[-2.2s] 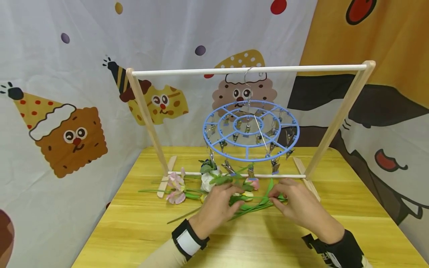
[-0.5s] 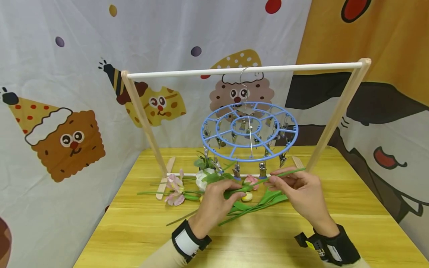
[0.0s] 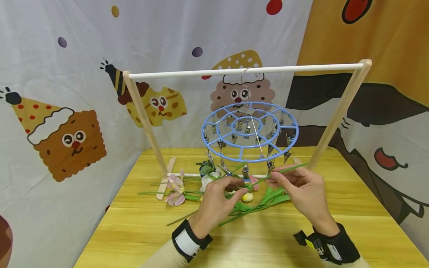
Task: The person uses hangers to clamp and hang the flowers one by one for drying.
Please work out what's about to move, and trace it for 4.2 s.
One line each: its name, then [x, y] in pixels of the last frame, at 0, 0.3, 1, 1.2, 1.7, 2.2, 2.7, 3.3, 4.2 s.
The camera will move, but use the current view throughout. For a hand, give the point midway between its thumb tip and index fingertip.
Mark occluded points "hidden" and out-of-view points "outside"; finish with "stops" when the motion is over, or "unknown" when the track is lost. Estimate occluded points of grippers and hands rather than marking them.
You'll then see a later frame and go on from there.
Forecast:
left hand: [249, 187] [248, 180] [252, 174] [251, 174] [246, 170] [243, 170] [242, 169] [241, 172] [238, 172]
right hand: [278, 176] [278, 174] [272, 173] [272, 173] [275, 174] [276, 173] [273, 173] [271, 173] [266, 175]

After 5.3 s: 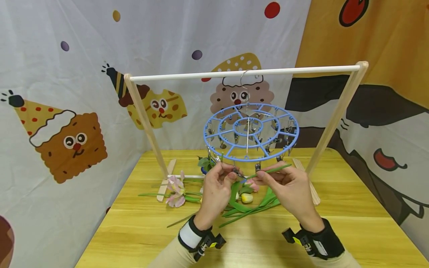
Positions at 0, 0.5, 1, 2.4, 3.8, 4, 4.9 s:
light blue tulip: [247, 178] [248, 179] [281, 161] stops
pink tulip: [253, 208] [253, 208] [253, 208] [253, 208] [257, 206] [258, 203] [256, 186]
left hand: [240, 171] [241, 169] [238, 168] [228, 184] [235, 205] [232, 200] [254, 199]
right hand: [263, 175] [264, 177] [266, 183] [261, 209] [258, 208] [261, 203] [259, 184]

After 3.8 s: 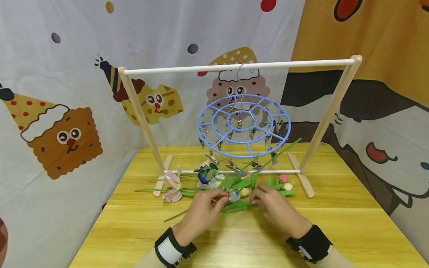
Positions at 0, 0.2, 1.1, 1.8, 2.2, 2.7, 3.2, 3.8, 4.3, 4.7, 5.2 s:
pink tulip: [253, 199] [254, 196] [253, 179] [256, 181] [258, 181] [258, 180] [260, 178] [251, 178] [249, 176] stops
left hand: [231, 199] [228, 194] [250, 193] [258, 195] [259, 194] [260, 193] [253, 194] [216, 164] [222, 158] [227, 162] [230, 164]
right hand: [254, 202] [257, 197] [255, 178] [258, 175] [263, 174] [265, 175] [265, 177] [260, 175] [259, 174] [258, 173] [255, 174]

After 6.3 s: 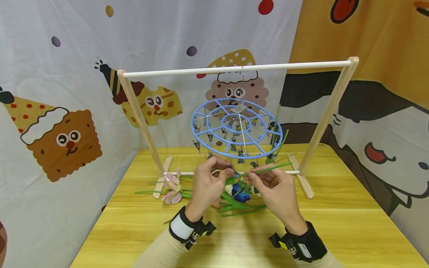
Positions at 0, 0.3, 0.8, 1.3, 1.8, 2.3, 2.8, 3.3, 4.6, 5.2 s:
pink tulip: [245, 175] [244, 176] [241, 175] [243, 176] [252, 176] [261, 174] [271, 171] [272, 156] stops
white tulip: [259, 208] [259, 208] [259, 208] [259, 208] [259, 208] [259, 208] [259, 208] [259, 208] [259, 200] [259, 186]
left hand: [235, 168] [235, 169] [235, 168] [238, 166] [233, 180] [222, 194] [210, 192] [230, 205] [237, 199] [231, 183]
right hand: [253, 175] [252, 176] [251, 176] [255, 174] [264, 172] [273, 168] [284, 167] [263, 201] [259, 201] [267, 187]

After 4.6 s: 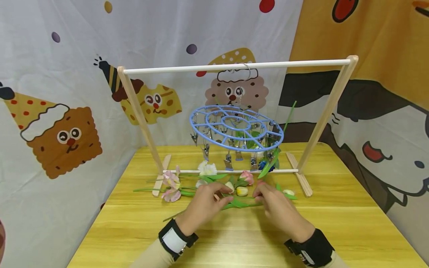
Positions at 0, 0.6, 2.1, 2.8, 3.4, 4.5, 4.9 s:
white tulip: [259, 198] [259, 183] [261, 186] [253, 180] [246, 176] [242, 173] [242, 173]
left hand: [236, 197] [230, 180] [231, 159] [232, 158] [235, 159] [231, 163] [231, 164]
right hand: [258, 200] [266, 186] [268, 173] [264, 174] [259, 171] stops

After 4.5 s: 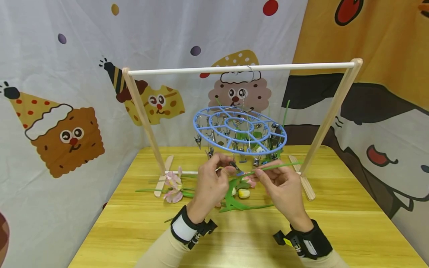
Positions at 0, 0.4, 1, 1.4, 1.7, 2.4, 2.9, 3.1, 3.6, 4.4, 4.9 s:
left hand: [234, 165] [234, 166] [234, 167] [239, 165] [240, 164] [234, 163] [228, 172] [227, 176] [230, 189] [246, 206] [249, 207]
right hand: [261, 173] [259, 174] [258, 173] [259, 172] [261, 172] [262, 178] [257, 194] [256, 202] [261, 212] [262, 211] [258, 204]

